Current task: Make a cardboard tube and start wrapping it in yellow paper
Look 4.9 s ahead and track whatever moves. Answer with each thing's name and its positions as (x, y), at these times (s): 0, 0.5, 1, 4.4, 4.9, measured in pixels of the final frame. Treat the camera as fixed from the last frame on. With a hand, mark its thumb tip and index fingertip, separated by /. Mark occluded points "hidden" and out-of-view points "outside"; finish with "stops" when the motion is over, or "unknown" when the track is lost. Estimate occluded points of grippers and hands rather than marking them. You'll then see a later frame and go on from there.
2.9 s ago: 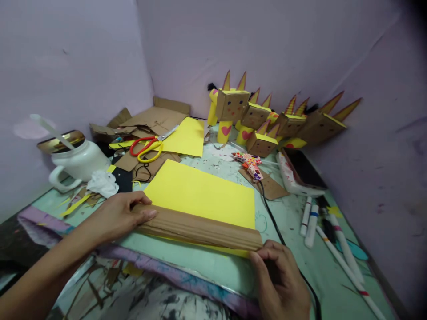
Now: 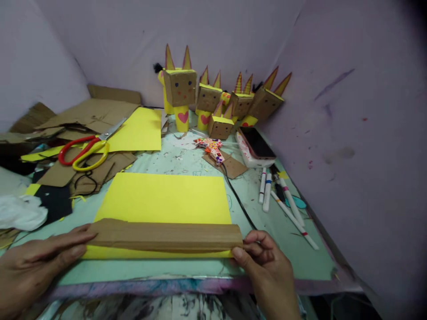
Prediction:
brown cardboard tube: (165, 236) (172, 234) (174, 241) (166, 254) (163, 250)
yellow paper sheet: (167, 207) (169, 208) (169, 216) (164, 222) (168, 215)
right hand: (233, 244)/(246, 243) (232, 237)/(249, 247) (234, 241)/(256, 255) (235, 255)/(263, 282) (234, 249)/(260, 273)

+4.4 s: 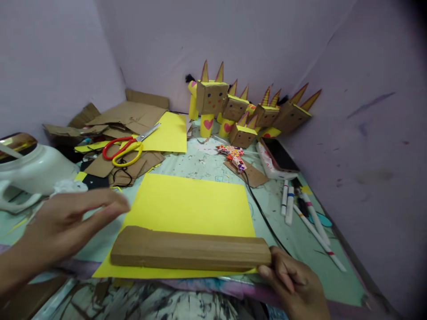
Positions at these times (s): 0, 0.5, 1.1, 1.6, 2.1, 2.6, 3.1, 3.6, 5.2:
brown cardboard tube: (190, 251) (189, 246) (188, 203) (192, 200) (195, 198) (196, 199) (196, 205) (197, 205) (200, 203)
yellow paper sheet: (189, 220) (192, 215) (192, 182) (187, 180) (187, 179) (184, 181) (184, 182) (185, 182) (188, 179)
left hand: (128, 205)/(133, 212) (204, 180)/(199, 179) (187, 161)/(187, 154) (165, 197)/(167, 188) (168, 194)/(169, 188) (170, 202)/(174, 188) (165, 207)/(175, 192) (168, 208)/(177, 192) (174, 207)/(185, 193)
right hand: (260, 262)/(290, 294) (260, 256)/(286, 284) (242, 211)/(262, 222) (240, 208)/(255, 217) (243, 202)/(254, 207) (245, 209)/(254, 206) (247, 224)/(251, 206) (246, 216)/(255, 201) (248, 215)/(244, 216)

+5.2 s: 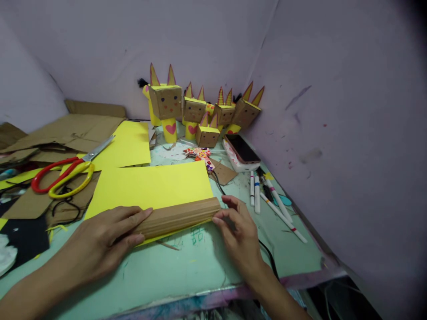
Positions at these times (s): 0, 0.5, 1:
brown cardboard tube: (167, 220) (168, 217) (152, 221)
left hand: (137, 232)/(150, 212) (135, 231)/(148, 207) (83, 229)/(83, 237)
right hand: (218, 218)/(215, 220) (215, 213)/(219, 211) (212, 212)/(219, 208)

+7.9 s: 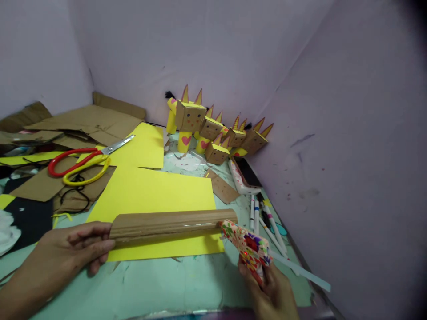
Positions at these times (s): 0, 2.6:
brown cardboard tube: (173, 226) (161, 219)
colorful patterned hot glue gun: (248, 245) (213, 176)
left hand: (116, 239)/(111, 231) (102, 231)/(94, 219)
right hand: (240, 262)/(238, 261) (226, 261)/(219, 253)

